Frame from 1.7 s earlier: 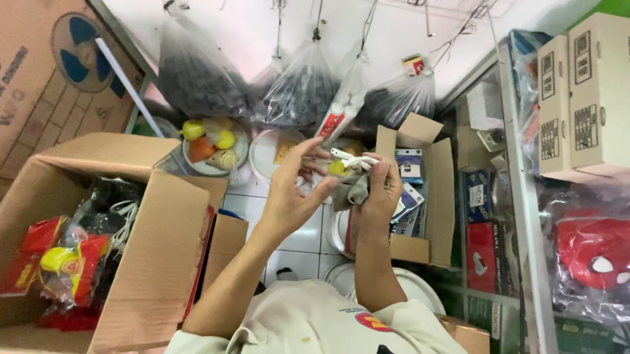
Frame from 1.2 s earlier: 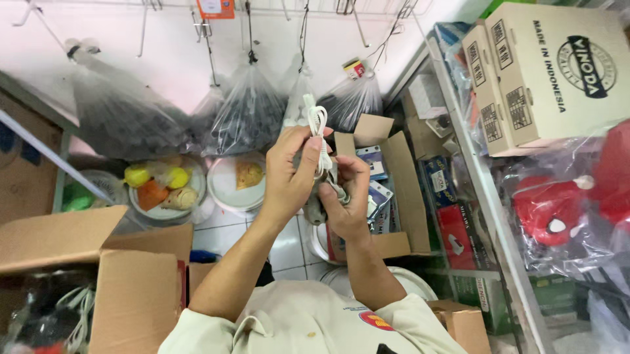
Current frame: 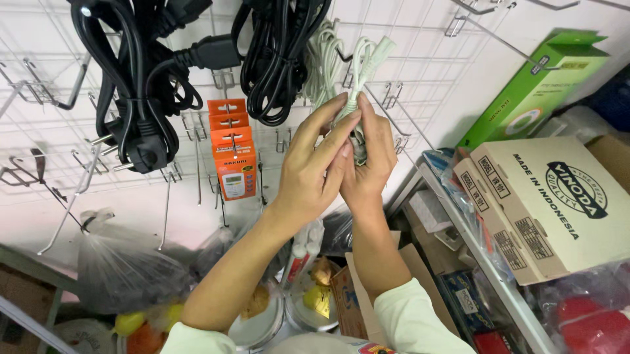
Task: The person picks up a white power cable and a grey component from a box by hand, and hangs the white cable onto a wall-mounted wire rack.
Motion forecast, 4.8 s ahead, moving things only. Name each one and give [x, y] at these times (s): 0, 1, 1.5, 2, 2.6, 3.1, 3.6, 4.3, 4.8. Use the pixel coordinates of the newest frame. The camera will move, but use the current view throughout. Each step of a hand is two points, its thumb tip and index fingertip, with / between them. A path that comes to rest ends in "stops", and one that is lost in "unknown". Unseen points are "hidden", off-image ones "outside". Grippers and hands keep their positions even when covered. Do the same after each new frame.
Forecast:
white bundled power cable: [358, 90] [336, 63] [333, 97] [333, 97] [333, 97] hidden hidden hidden hidden
grey cloth rag: [358, 149] [342, 117] [353, 188] [333, 271] outside outside outside outside outside
left hand: [346, 145]/[354, 113] [343, 132]/[337, 85] [343, 213]/[338, 175] [326, 272]/[335, 244] outside outside outside outside outside
right hand: [344, 132]/[364, 98] [338, 114]/[347, 76] [353, 173]/[353, 155] [340, 280]/[334, 258] outside outside outside outside outside

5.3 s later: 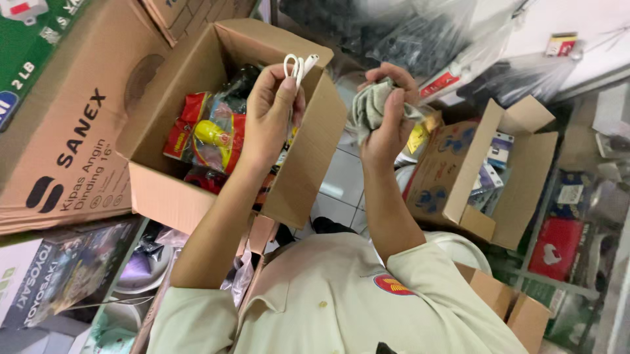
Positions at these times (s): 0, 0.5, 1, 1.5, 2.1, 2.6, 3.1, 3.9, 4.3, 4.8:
grey cloth rag: [376, 108] [411, 141] [481, 141] [483, 156] [502, 183] [497, 152] [475, 161] [463, 175] [457, 183] [451, 176]
white bundled power cable: [296, 79] [382, 140] [441, 152] [451, 155] [434, 126] [457, 140] [454, 150] [447, 148] [438, 158] [434, 156]
left hand: [291, 80]/[298, 75] [386, 142]/[386, 144] [430, 154]/[426, 156] [428, 174]/[418, 135] [439, 134]/[449, 134] [440, 157]/[443, 158] [441, 165]/[434, 164] [430, 156]/[437, 132] [429, 163]/[427, 148] [423, 165]/[421, 155]
right hand: [400, 90]/[389, 68] [416, 115]/[407, 119] [482, 116]/[485, 119] [488, 129]/[479, 129] [510, 159]/[509, 157] [507, 128]/[504, 123] [472, 139]/[476, 136] [463, 152]/[470, 149] [446, 163]/[455, 149] [434, 166]/[451, 159]

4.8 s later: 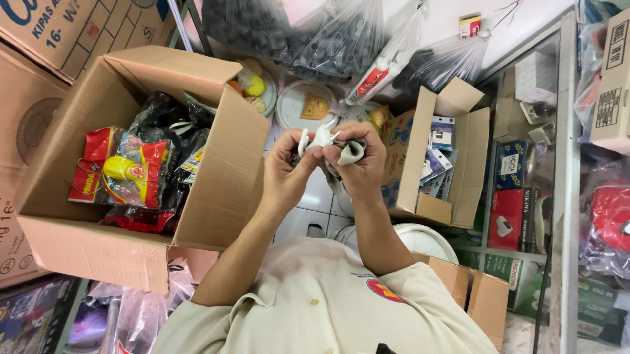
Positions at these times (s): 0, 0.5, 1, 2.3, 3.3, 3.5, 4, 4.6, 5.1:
grey cloth rag: [345, 156] [342, 158] [345, 162] [341, 167] [346, 155] [342, 174] [369, 157] [351, 168] [347, 168]
white bundled power cable: [316, 141] [312, 158] [325, 163] [319, 167] [303, 147] [301, 151] [304, 156] [307, 159] [309, 161]
left hand: [317, 151]/[315, 142] [319, 156]/[314, 142] [317, 160]/[320, 140] [321, 160]/[319, 145] [306, 147]/[309, 143] [303, 145]/[310, 147] [307, 152]/[308, 160] [314, 158]/[318, 151] [313, 156]/[316, 156]
right hand: [326, 150]/[341, 139] [329, 142]/[340, 131] [328, 139]/[339, 129] [332, 141]/[340, 140] [338, 139]/[346, 136] [332, 147]/[339, 143] [355, 140]/[362, 135] [336, 149]/[342, 144] [334, 151]/[335, 145]

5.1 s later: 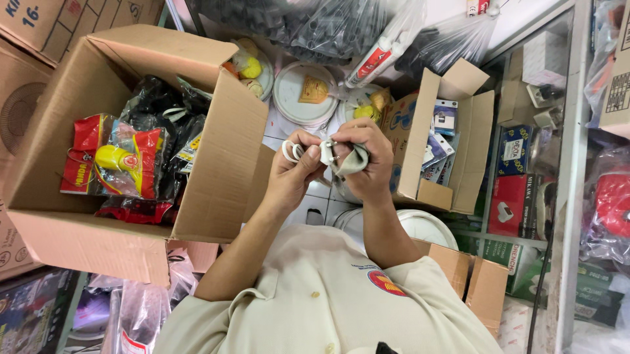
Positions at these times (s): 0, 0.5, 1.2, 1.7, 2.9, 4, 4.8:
grey cloth rag: [349, 161] [334, 157] [328, 160] [329, 164] [339, 169] [355, 154] [358, 158]
white bundled power cable: [308, 152] [301, 147] [307, 160] [306, 162] [304, 151] [346, 136] [349, 141]
left hand: [313, 148]/[316, 147] [304, 140]/[306, 142] [312, 143]/[307, 136] [306, 142]/[300, 137] [305, 137]/[297, 134] [327, 159]/[332, 138] [337, 166]/[336, 157]
right hand: [335, 143]/[337, 137] [328, 149]/[328, 138] [319, 139]/[323, 133] [316, 147]/[324, 142] [321, 155]/[327, 148] [364, 126]/[367, 117] [362, 130]/[364, 123]

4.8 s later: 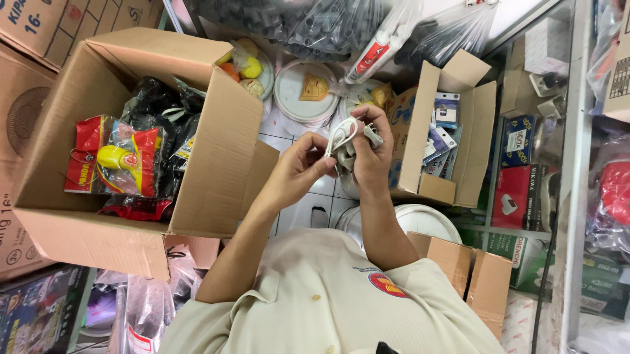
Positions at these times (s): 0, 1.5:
grey cloth rag: [352, 152] [367, 148]
white bundled power cable: [343, 135] [353, 143]
right hand: [355, 124]/[357, 116] [345, 136]/[359, 123]

